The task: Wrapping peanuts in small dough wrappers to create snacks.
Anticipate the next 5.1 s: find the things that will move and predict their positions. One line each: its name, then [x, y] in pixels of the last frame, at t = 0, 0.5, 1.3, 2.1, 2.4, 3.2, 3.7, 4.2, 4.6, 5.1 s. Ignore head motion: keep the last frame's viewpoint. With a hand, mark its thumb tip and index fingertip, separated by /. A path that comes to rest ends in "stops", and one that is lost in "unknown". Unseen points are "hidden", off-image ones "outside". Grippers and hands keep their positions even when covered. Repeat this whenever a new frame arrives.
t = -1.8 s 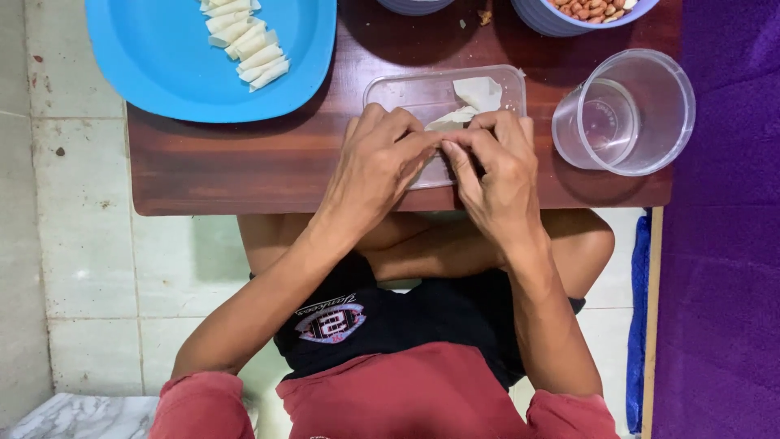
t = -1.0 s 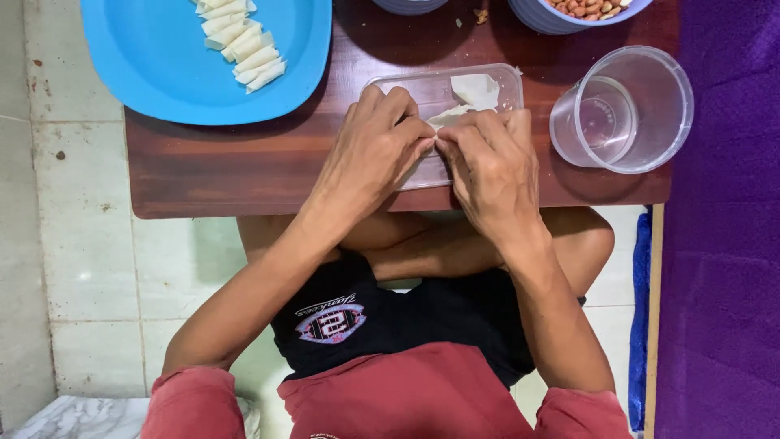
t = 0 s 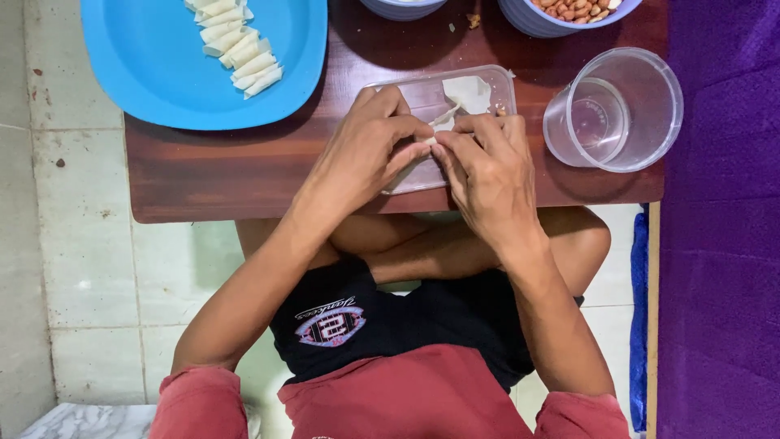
small white dough wrapper: [439, 129] [447, 141] [462, 165] [457, 162] [457, 162] [445, 166] [436, 168] [444, 147] [453, 140] [455, 140]
left hand: [427, 149]/[427, 142] [448, 160]/[447, 139] [456, 172]/[462, 165] [454, 170]/[448, 156] [457, 171]/[454, 152] [461, 184]/[450, 161] [459, 197]/[435, 157] [438, 152]/[446, 135] [453, 155]/[457, 137] [465, 153]/[462, 136]
right hand: [434, 141]/[435, 140] [459, 149]/[451, 148] [461, 174]/[460, 169] [454, 167]/[449, 166] [456, 166]/[440, 171] [452, 169]/[451, 157] [449, 172]/[437, 166] [465, 160]/[449, 142] [462, 151]/[464, 142] [463, 162]/[461, 141]

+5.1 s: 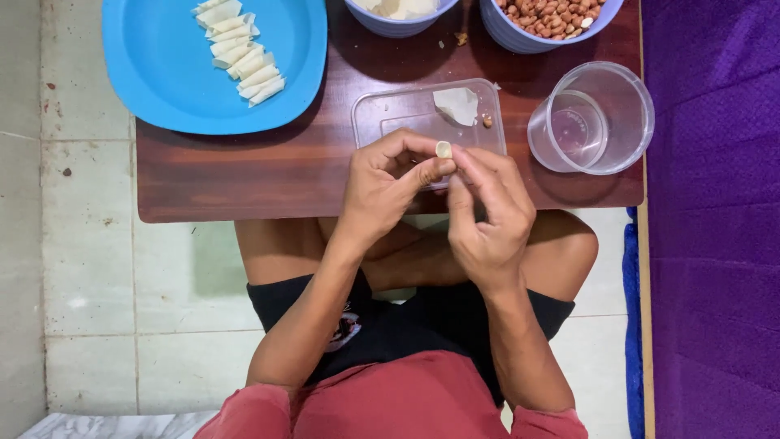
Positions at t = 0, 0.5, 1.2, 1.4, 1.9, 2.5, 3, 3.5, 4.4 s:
small white dough wrapper: [444, 151] [426, 168] [390, 174] [331, 119] outside outside outside outside outside
small white dough wrapper: [456, 104] [456, 104] [456, 104] [456, 104] [456, 104] [456, 104] [456, 104] [456, 104] [444, 118]
left hand: [453, 163]/[450, 147] [438, 179]/[437, 162] [399, 186]/[405, 174] [352, 162]/[360, 153] outside outside outside outside [454, 134]/[438, 90]
right hand: [451, 171]/[449, 151] [442, 174]/[438, 167] [408, 176]/[408, 166] [360, 145]/[349, 142] outside outside outside outside [465, 133]/[466, 104]

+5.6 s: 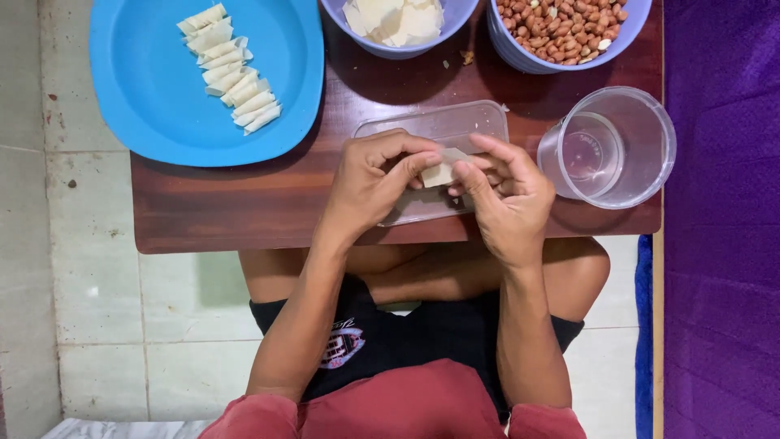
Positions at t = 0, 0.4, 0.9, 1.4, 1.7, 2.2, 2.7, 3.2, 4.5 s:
small white dough wrapper: [442, 168] [443, 171] [447, 164] [449, 173] [439, 176] [440, 175] [434, 174] [437, 167] [454, 154]
left hand: [440, 158]/[445, 150] [442, 167]/[439, 159] [441, 156]/[448, 157] [439, 163]/[452, 156] [443, 160]/[441, 161] [443, 163]/[448, 158] [432, 146]/[447, 153] [430, 148]/[446, 156] [422, 142]/[419, 109]
right hand: [462, 164]/[473, 139] [460, 164]/[468, 164] [471, 159]/[476, 156] [465, 162]/[485, 153] [451, 169]/[476, 136] [455, 165]/[460, 142] [452, 168]/[462, 138] [449, 162]/[448, 159] [461, 166]/[462, 154]

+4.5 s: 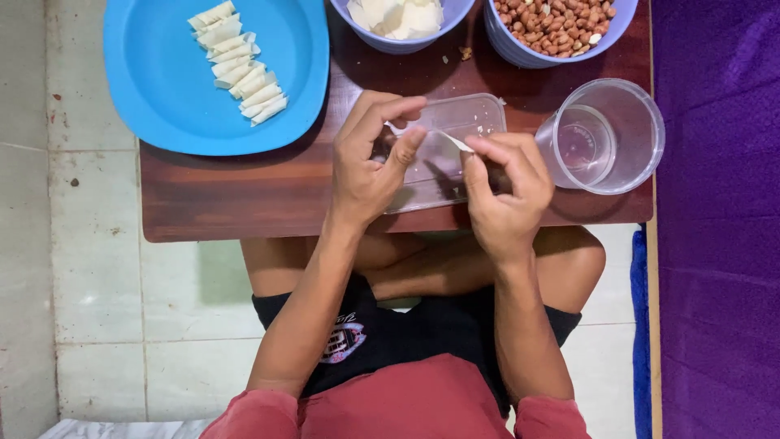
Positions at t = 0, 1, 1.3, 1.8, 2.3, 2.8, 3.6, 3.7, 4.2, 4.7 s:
small white dough wrapper: [457, 143] [419, 176] [438, 161] [434, 158] [437, 154] [436, 155] [440, 153] [437, 152] [431, 153] [427, 150]
left hand: [428, 125]/[425, 95] [412, 200]/[414, 183] [438, 192]/[435, 175] [433, 188]/[428, 175] [430, 183]/[427, 181] [433, 182]/[426, 176] [430, 180]/[429, 177] [432, 179]/[429, 176] [430, 172]/[427, 171] [429, 169]/[426, 168]
right hand: [465, 151]/[466, 138] [460, 166]/[448, 162] [459, 169]/[453, 159] [457, 166]/[455, 153] [439, 175]/[437, 154] [436, 180]/[436, 153] [437, 173]/[439, 174] [439, 169]/[438, 169] [437, 168]/[438, 170] [437, 163]/[441, 163]

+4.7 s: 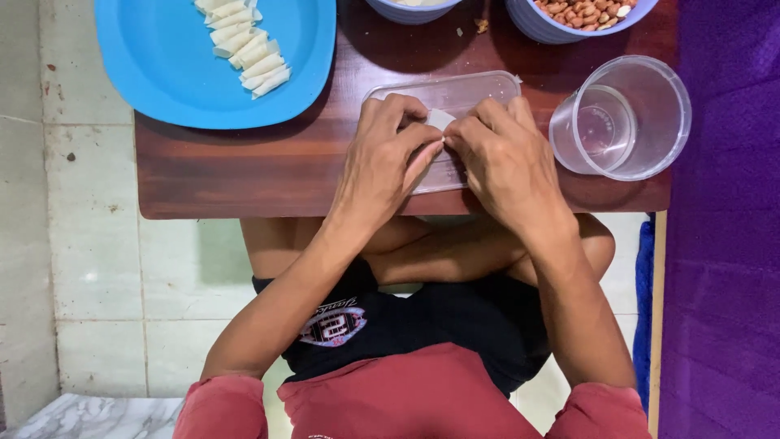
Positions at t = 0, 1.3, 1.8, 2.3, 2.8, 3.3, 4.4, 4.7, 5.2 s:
small white dough wrapper: [440, 122] [433, 115] [444, 114] [449, 117] [440, 114] [435, 120] [439, 107] [431, 95] [512, 116]
left hand: [442, 141]/[438, 140] [437, 132]/[430, 129] [447, 136]/[437, 98] [445, 129]/[442, 116] [443, 127]/[435, 117] [446, 132]/[426, 110] [438, 118]/[437, 102] [435, 112]/[424, 70] [506, 128]/[503, 79]
right hand: [449, 137]/[454, 137] [443, 126]/[444, 129] [457, 119]/[453, 115] [451, 122]/[441, 126] [448, 126]/[437, 123] [448, 127]/[428, 124] [453, 112]/[431, 106] [475, 107]/[448, 92] [649, 130]/[617, 123]

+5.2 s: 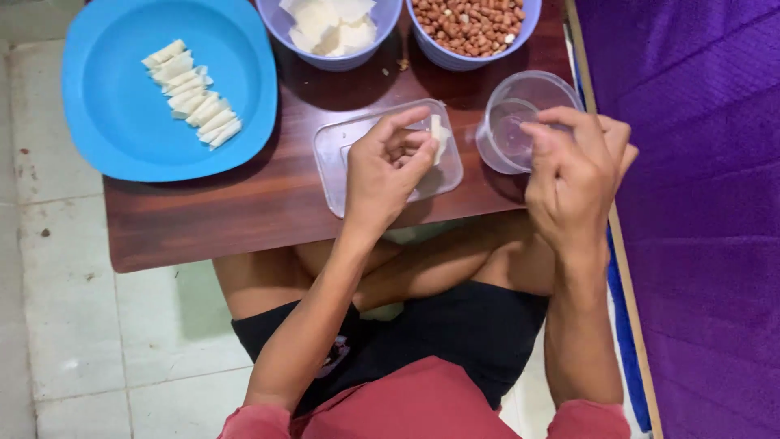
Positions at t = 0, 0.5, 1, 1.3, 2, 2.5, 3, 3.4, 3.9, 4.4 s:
small white dough wrapper: [438, 138] [461, 140] [455, 146] [454, 139] [455, 140] [454, 142] [453, 140] [454, 145] [454, 143] [449, 139]
left hand: [434, 148]/[424, 109] [456, 150]/[444, 108] [448, 157]/[436, 104] [447, 152]/[430, 99] [454, 156]/[433, 98] [448, 149]/[427, 96] [449, 151]/[428, 99] [447, 150]/[424, 94] [454, 154]/[430, 96] [456, 155]/[435, 101]
right hand: [537, 130]/[518, 130] [531, 141]/[520, 135] [462, 154]/[459, 137] [462, 161]/[456, 143] [456, 136]/[457, 134] [470, 133]/[469, 123] [463, 131]/[458, 137] [472, 151]/[458, 149] [465, 150]/[463, 146] [456, 145]/[450, 138]

